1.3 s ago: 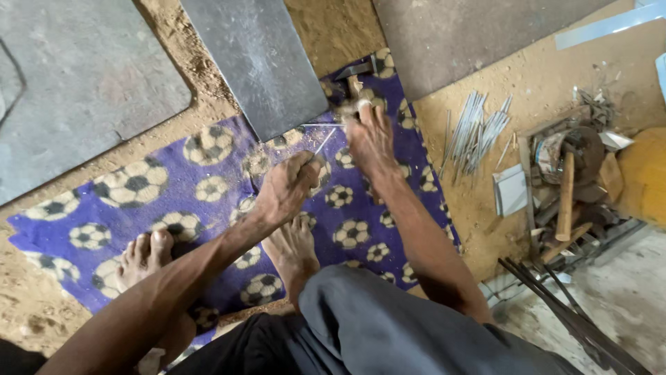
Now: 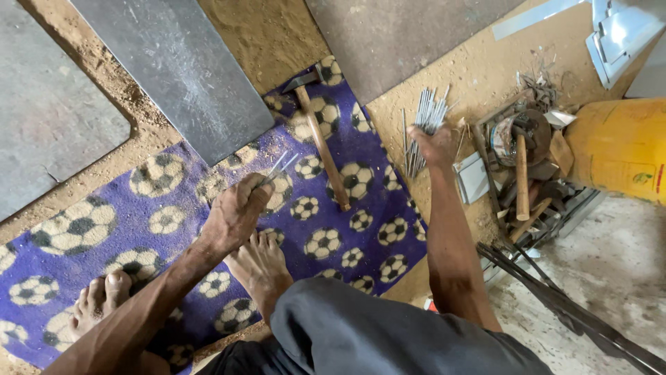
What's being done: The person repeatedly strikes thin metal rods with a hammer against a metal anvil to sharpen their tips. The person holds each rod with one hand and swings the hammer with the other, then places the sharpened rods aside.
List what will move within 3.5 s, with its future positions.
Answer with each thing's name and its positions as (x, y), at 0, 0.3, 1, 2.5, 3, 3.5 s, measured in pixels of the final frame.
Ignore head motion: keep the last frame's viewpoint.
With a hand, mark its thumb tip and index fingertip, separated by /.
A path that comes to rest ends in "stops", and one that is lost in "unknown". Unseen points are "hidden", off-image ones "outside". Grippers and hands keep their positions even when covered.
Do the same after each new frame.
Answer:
bundle of thin metal rods: (428, 127) (422, 125) (427, 118) (251, 164) (256, 186) (249, 179)
small bunch of thin metal rods: hidden hidden hidden (411, 140) (421, 128) (405, 124)
left hand: (266, 188)/(266, 195) (267, 194)/(267, 204) (263, 187)/(265, 202) (268, 169)/(254, 153) (274, 184)/(267, 185) (278, 174)/(261, 174)
right hand: (403, 118)/(431, 117) (406, 112)/(415, 115) (417, 119)/(421, 117) (249, 178)/(235, 174) (402, 127)/(421, 126) (399, 124)/(404, 124)

